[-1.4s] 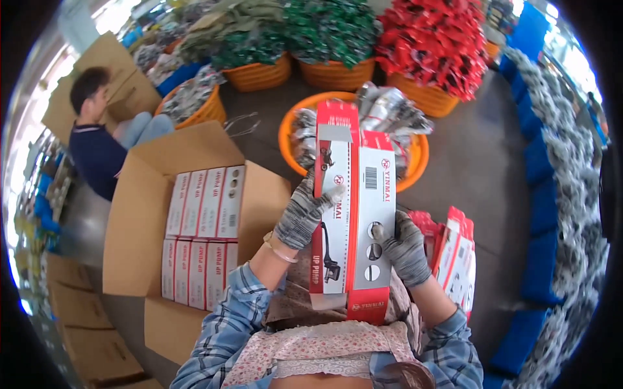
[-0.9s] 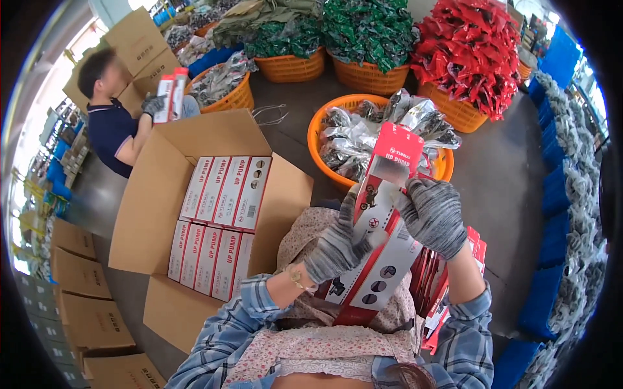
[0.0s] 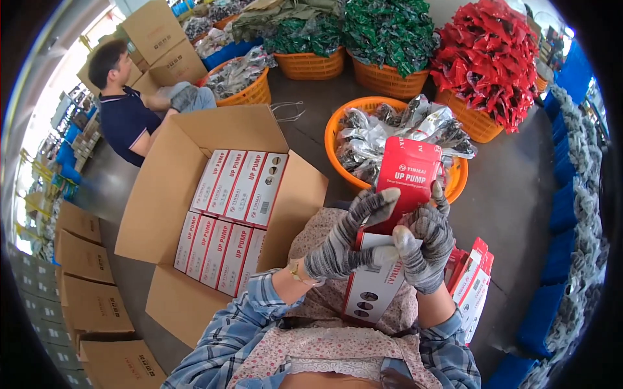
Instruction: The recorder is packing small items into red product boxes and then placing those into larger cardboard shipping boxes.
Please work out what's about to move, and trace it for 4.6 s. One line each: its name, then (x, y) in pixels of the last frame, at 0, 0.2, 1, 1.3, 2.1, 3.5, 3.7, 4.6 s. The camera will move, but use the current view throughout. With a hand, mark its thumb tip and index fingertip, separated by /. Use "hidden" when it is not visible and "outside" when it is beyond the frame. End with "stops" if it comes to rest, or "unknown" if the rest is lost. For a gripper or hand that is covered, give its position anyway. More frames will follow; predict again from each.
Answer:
red and white pump product box: (384, 259) (380, 265) (372, 271) (350, 246) (314, 201) (339, 173) (363, 162) (332, 185)
black pump in clear plastic bag: hidden hidden hidden hidden (429, 137) (415, 176) (422, 182) (330, 169)
left hand: (390, 261)/(395, 207) (391, 254)/(395, 211) (377, 246)/(373, 217) (338, 212)/(326, 187) (269, 181)/(251, 157) (372, 188)/(334, 141) (384, 200)/(343, 146) (334, 188)/(314, 156)
right hand: (392, 239)/(404, 212) (413, 227)/(427, 202) (410, 241)/(397, 223) (389, 228)/(387, 206) (413, 143)/(417, 146) (499, 205)/(503, 178) (524, 179)/(514, 153) (364, 167)/(366, 125)

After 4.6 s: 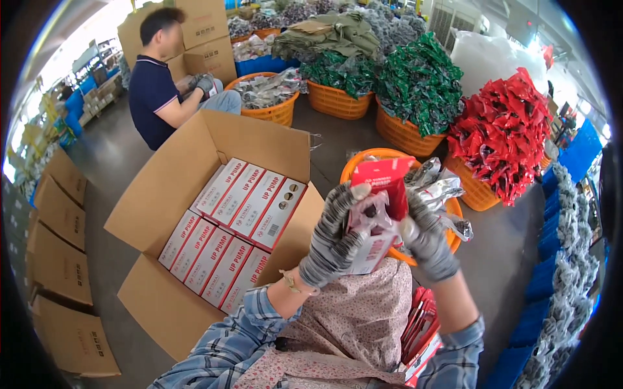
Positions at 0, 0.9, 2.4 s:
red and white pump product box: (372, 229) (391, 237) (212, 157)
left hand: (370, 231)/(363, 200) (385, 251)/(379, 219) (218, 168)/(190, 153)
right hand: (406, 220)/(410, 183) (389, 265)/(404, 225) (453, 256)/(455, 244)

